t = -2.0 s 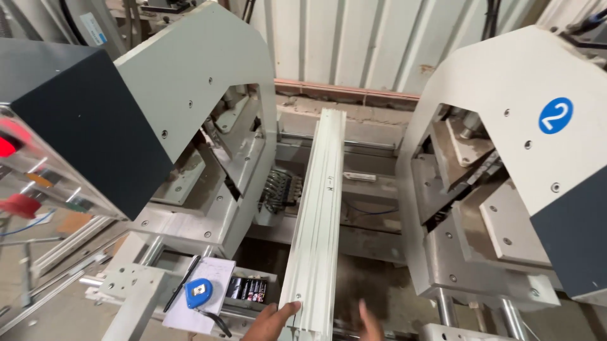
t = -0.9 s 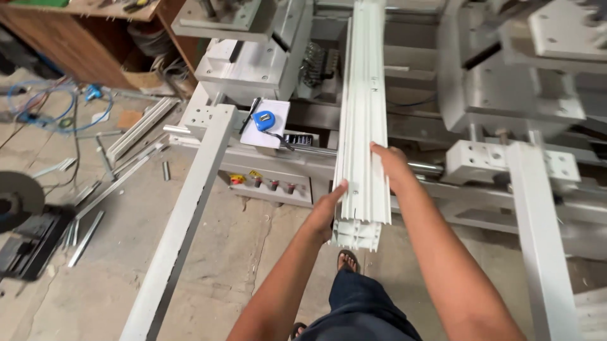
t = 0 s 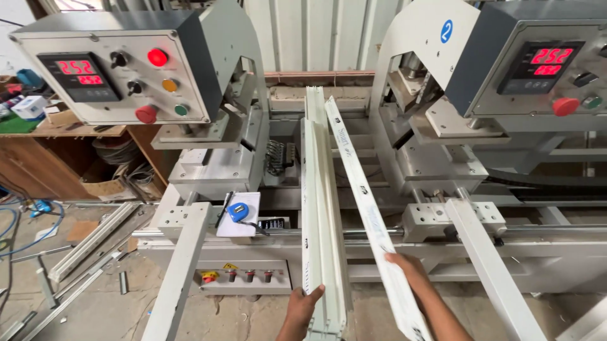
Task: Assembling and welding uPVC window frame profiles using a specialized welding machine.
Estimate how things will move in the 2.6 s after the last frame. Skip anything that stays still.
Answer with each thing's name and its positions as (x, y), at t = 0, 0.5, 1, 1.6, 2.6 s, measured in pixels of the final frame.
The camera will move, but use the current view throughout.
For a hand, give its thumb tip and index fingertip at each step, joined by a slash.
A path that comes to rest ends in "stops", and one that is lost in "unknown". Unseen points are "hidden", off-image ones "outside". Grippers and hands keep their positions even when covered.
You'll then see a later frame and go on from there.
short white uPVC profile: (370, 213) (453, 243) (527, 279) (526, 263) (526, 278)
short white uPVC profile: (314, 227) (323, 225) (326, 219) (329, 212) (324, 225)
left hand: (319, 281)/(317, 290) (324, 287)/(323, 288) (333, 285)/(332, 288) (334, 277)/(329, 280) (326, 285)/(325, 284)
right hand: (388, 258)/(388, 263) outside/(478, 338) (578, 324)/(558, 330) (583, 316)/(557, 320) (571, 339)/outside

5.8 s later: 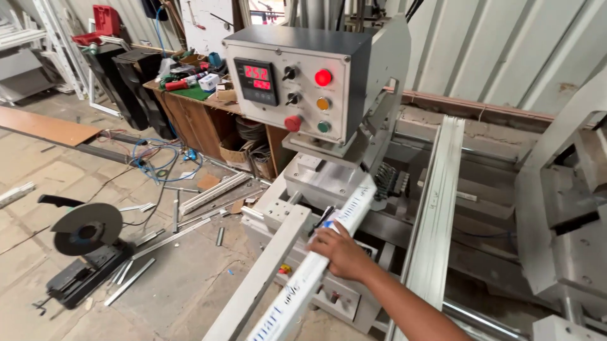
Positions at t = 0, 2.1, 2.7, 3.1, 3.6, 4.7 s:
welding head number 2 with control panel: (567, 199) (567, 199) outside outside outside outside
right hand: (324, 261)/(307, 254) outside outside outside outside outside

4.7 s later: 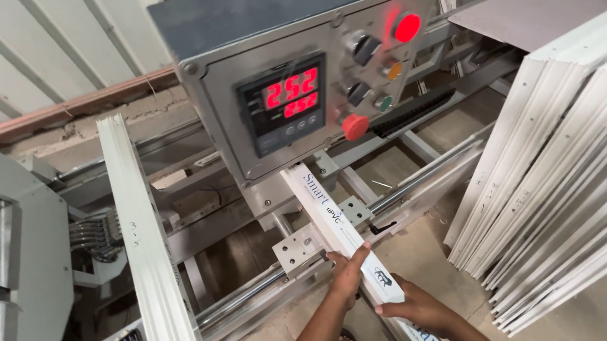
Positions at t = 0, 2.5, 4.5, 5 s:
short white uPVC profile: (349, 248) (324, 215) (261, 197) (261, 197)
long white uPVC profile marked 4-W: (142, 232) (53, 330) (67, 270) (134, 270)
left hand: (364, 246)/(327, 259) outside unknown
right hand: (379, 311)/(376, 281) (346, 245)/(355, 219) (73, 323)/(68, 319) (125, 310)/(123, 298)

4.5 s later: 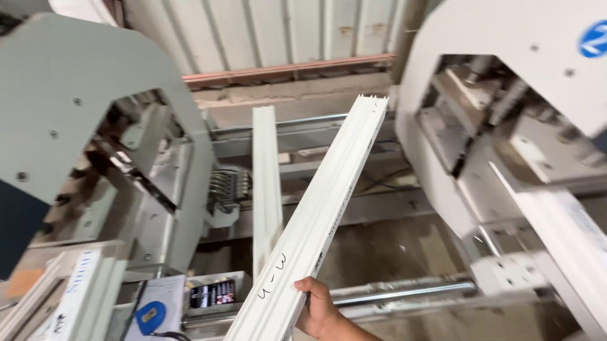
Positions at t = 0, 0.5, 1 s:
long white uPVC profile marked 4-W: (305, 232) (349, 256) (342, 252)
right hand: (300, 285)/(278, 274) (340, 293)/(323, 276) (365, 221)/(355, 225)

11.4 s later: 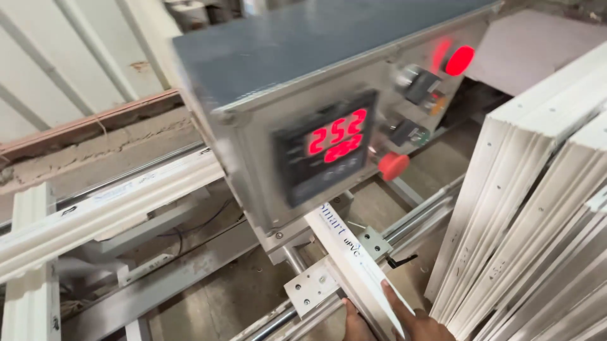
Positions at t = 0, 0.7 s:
short white uPVC profile: (353, 263) (355, 277)
welding head number 2 with control panel: (332, 142) (282, 155)
left hand: (342, 309)/(364, 295) (364, 318)/(388, 315)
right hand: (387, 328)/(373, 281) (380, 316)/(375, 266)

